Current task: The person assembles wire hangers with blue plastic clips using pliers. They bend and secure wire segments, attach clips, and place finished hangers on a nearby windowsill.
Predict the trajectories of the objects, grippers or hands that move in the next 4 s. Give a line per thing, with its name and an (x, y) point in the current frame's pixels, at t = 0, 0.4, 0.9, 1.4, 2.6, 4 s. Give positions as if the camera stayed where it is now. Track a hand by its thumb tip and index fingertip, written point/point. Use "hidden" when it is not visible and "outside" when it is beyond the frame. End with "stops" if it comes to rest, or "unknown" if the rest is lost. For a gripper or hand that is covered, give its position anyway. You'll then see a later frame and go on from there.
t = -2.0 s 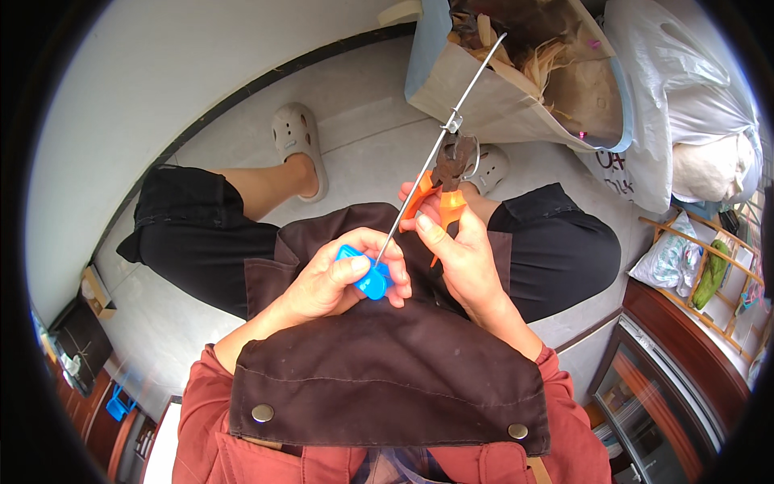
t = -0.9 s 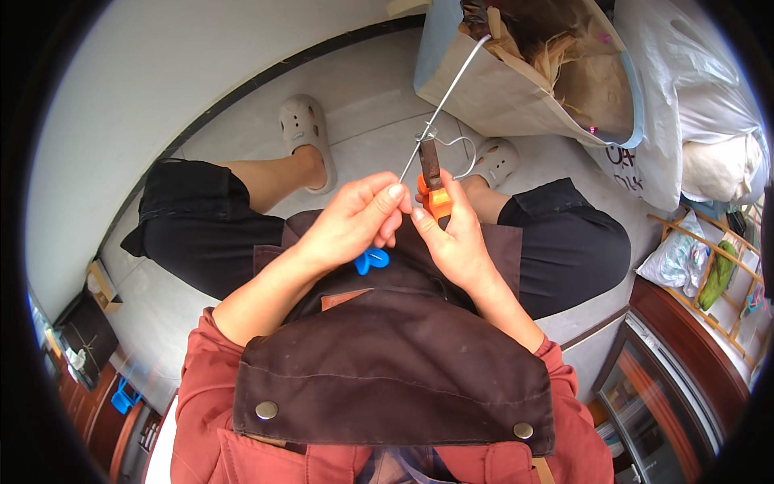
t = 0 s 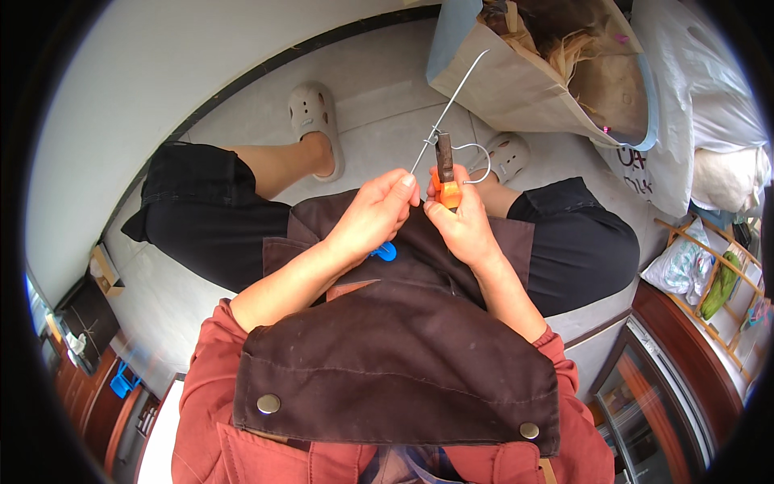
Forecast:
orange-handled pliers: (446, 180) (443, 177) (479, 162) (430, 127) (454, 211) (450, 216)
metal hanger wire: (433, 133) (423, 145) (394, 122) (385, 93) (434, 184) (432, 173)
blue plastic clip: (383, 252) (392, 258) (339, 249) (322, 231) (326, 208) hidden
left hand: (413, 177)/(412, 203) (410, 184)/(414, 202) (369, 160)/(375, 178) (351, 138)/(368, 152) (406, 194)/(393, 198) (390, 137)/(394, 190)
right hand: (427, 204)/(433, 173) (435, 197)/(446, 172) (467, 177)/(475, 158) (428, 155)/(419, 132) (440, 234)/(443, 214) (452, 272)/(419, 227)

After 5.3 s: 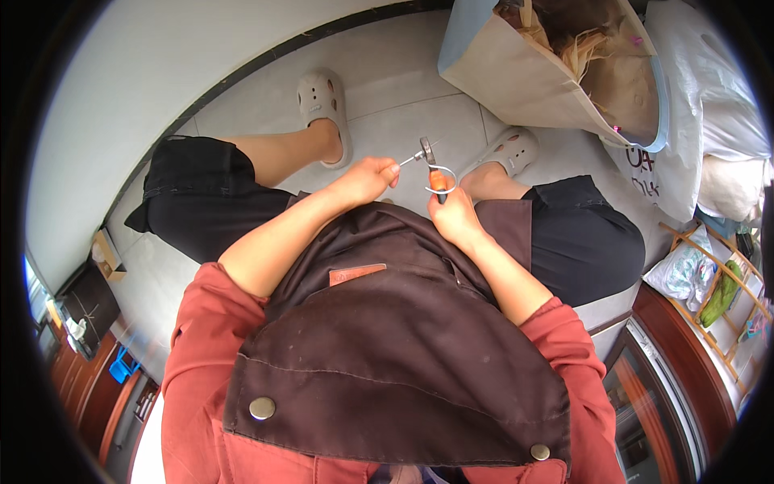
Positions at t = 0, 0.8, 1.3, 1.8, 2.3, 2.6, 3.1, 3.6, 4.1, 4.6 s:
orange-handled pliers: (435, 174) (428, 153) (452, 183) (469, 192) (600, 87) (586, 78) (559, 96) (564, 60) (556, 69) (546, 88)
metal hanger wire: (414, 157) (405, 135) (426, 143) (377, 78) (422, 38) (476, 15) (542, 35) (554, 21) (536, 19) (522, 35)
blue plastic clip: hidden (327, 181) (333, 158) (388, 160) (386, 155) (394, 133) (434, 143) (472, 154) (458, 146) (366, 78)
left hand: (399, 168)/(390, 186) (391, 130)/(385, 162) (398, 125)/(385, 161) (372, 78)/(379, 128) (408, 53)/(417, 96) (460, 26)/(463, 60) (528, 37)/(510, 63) (546, 30)/(548, 54) (531, 34)/(529, 57) (506, 48)/(501, 51)
right hand: (433, 199)/(438, 187) (425, 193)/(425, 173) (450, 233)/(427, 202) (479, 275)/(434, 214) (615, 107)/(568, 60) (583, 122)/(554, 65) (554, 142)/(526, 86) (547, 94)/(581, 53) (540, 102)/(532, 69) (538, 133)/(518, 84)

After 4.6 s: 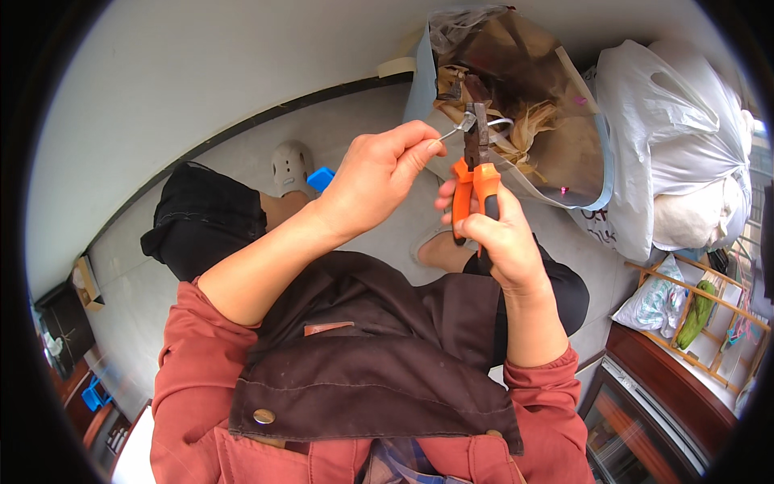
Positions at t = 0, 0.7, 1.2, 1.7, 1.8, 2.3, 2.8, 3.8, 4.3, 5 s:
orange-handled pliers: (475, 177) (468, 152) (498, 148) (550, 107) (544, 102) (529, 114) (556, 117) (582, 108) (566, 103) (586, 111)
metal hanger wire: (452, 132) (420, 118) (453, 105) (522, 71) (520, 72) (524, 68) (540, 48) (543, 77) (543, 98) (551, 100)
blue plastic clip: (322, 180) (290, 176) (294, 142) (390, 65) (394, 69) (384, 69) (388, 58) (445, 164) (441, 187) (443, 178)
left hand: (436, 147)/(434, 148) (404, 130)/(395, 130) (423, 118)/(416, 114) (510, 75)/(493, 72) (507, 75)/(493, 75) (509, 71)/(492, 75) (526, 47)/(520, 52) (530, 76)/(531, 99) (533, 91)/(535, 117) (549, 99)/(535, 120)
right hand: (465, 220)/(452, 174) (469, 193)/(503, 135) (495, 191)/(534, 135) (550, 137)/(593, 95) (540, 135)/(581, 93) (502, 136)/(516, 111) (544, 141)/(527, 100) (557, 108)/(565, 82) (543, 114)/(541, 86) (569, 102)/(567, 84)

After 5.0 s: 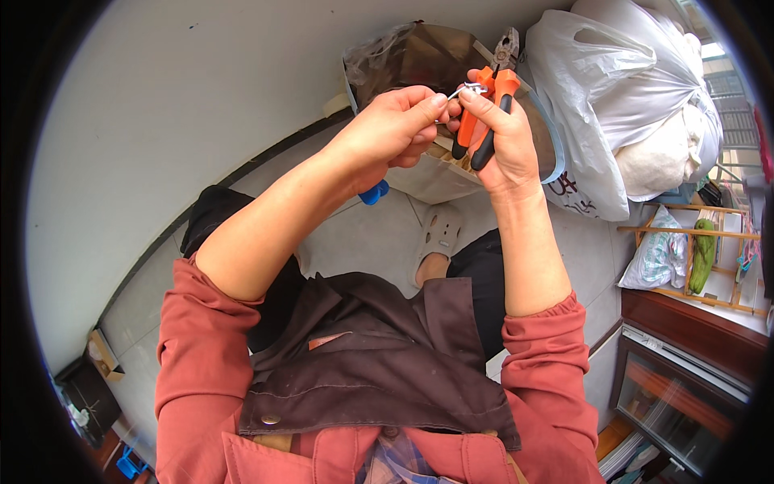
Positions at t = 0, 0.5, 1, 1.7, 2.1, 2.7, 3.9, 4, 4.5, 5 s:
orange-handled pliers: (492, 93) (490, 82) (467, 124) (447, 138) (441, 145) (469, 119) (481, 89) (482, 90) (483, 77) (485, 76)
metal hanger wire: (453, 96) (443, 90) (418, 68) (423, 93) (416, 105) (435, 110) (455, 91) (455, 93) (445, 90) (441, 85)
blue plastic clip: (374, 192) (378, 198) (308, 146) (306, 141) (309, 147) (389, 182) (388, 173) (400, 180) (389, 185) (399, 190)
left hand: (448, 96)/(441, 119) (436, 93)/(436, 116) (406, 77)/(402, 88) (411, 97)/(400, 108) (406, 107)/(397, 121) (435, 112)/(443, 125) (449, 99)/(450, 111) (451, 99)/(452, 110) (441, 100)/(442, 112) (438, 95)/(443, 110)
right hand: (468, 91)/(471, 75) (458, 82)/(470, 66) (457, 151)/(444, 117) (436, 165)/(431, 139) (428, 158)/(420, 155) (484, 132)/(483, 111) (458, 92)/(464, 81) (459, 90)/(464, 82) (454, 81)/(466, 68) (460, 75)/(464, 62)

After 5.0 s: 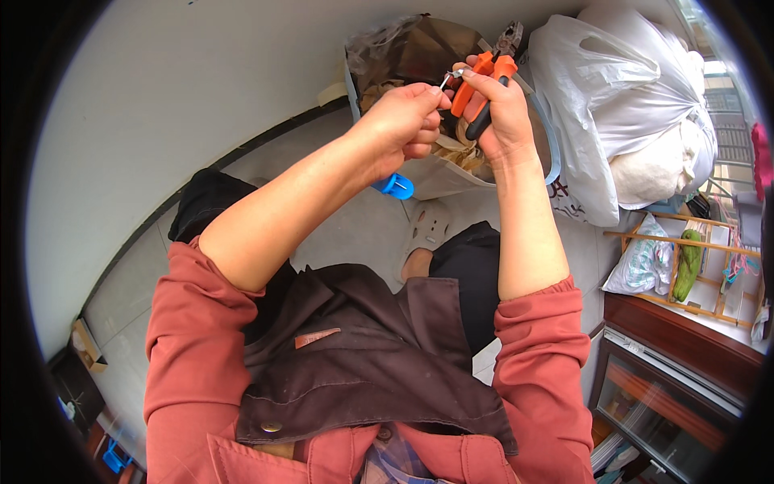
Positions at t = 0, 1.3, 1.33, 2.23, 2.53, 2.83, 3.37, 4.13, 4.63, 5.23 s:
orange-handled pliers: (491, 75) (507, 133) (509, 130) (345, 234) (342, 214) stops
metal hanger wire: (445, 81) (358, 64) (359, 63) (279, 141) (288, 108) (325, 98) (366, 142) (381, 169) (399, 177) (411, 144)
blue plastic clip: (394, 186) (313, 182) (314, 181) (294, 173) (315, 150) (423, 135) (428, 153) (432, 167) (424, 169) (377, 145)
left hand: (441, 90)/(445, 106) (356, 65)/(372, 79) (355, 66)/(371, 79) (273, 71)/(286, 69) (258, 60)/(274, 58) (279, 75)/(297, 78) (313, 127)/(312, 123) (329, 171)/(336, 166) (358, 185)/(358, 178) (351, 159)/(343, 151)
right hand: (466, 72)/(470, 59) (513, 145)/(502, 129) (517, 143)/(504, 125) (342, 219)/(346, 208) (302, 169)/(331, 133) (395, 151)/(422, 110) (399, 186)/(431, 118) (399, 191)/(421, 129) (389, 198)/(401, 145) (400, 173)/(420, 116)

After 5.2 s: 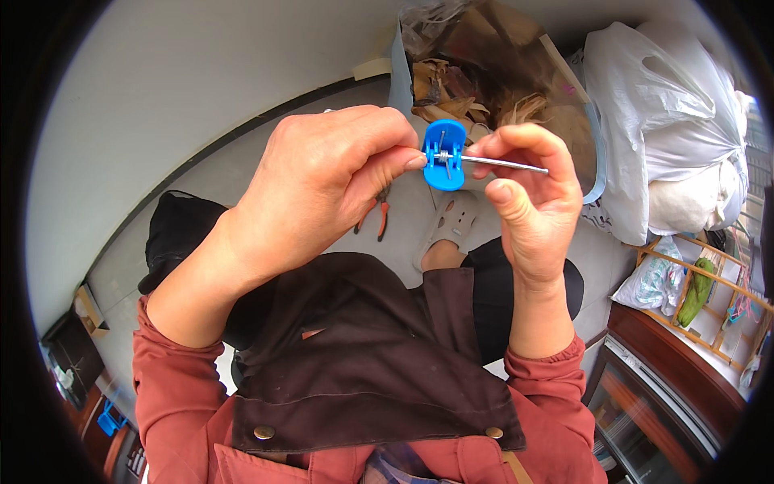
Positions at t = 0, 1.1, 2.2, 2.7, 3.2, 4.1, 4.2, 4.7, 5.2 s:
metal hanger wire: (486, 161) (311, 255) (377, 292) (426, 302) (539, 169) hidden hidden hidden hidden
blue plastic clip: (444, 155) (378, 259) (338, 295) (337, 309) (320, 293) (361, 310) (363, 299) (435, 168) (508, 320)
blue and beige tote bag of husks: (493, 97) (493, 97) (493, 97) (493, 97) (493, 97) (493, 97) (493, 97) (495, 108) (518, 174)
left hand: (409, 166)/(401, 156) (404, 336)/(415, 232) (370, 357)/(365, 288) (360, 369)/(363, 305) (349, 354)/(346, 282) (374, 341)/(375, 303) (376, 334)/(378, 293) (421, 176)/(426, 156) (494, 311)/(499, 299)
right hand: (471, 196)/(499, 128) (403, 268)/(414, 269) (431, 298)/(428, 309) (462, 302)/(451, 321) (553, 218)/(547, 210) (549, 162)/(552, 146) (538, 164)/(541, 147) (585, 115)/(592, 113) (628, 221)/(622, 229)

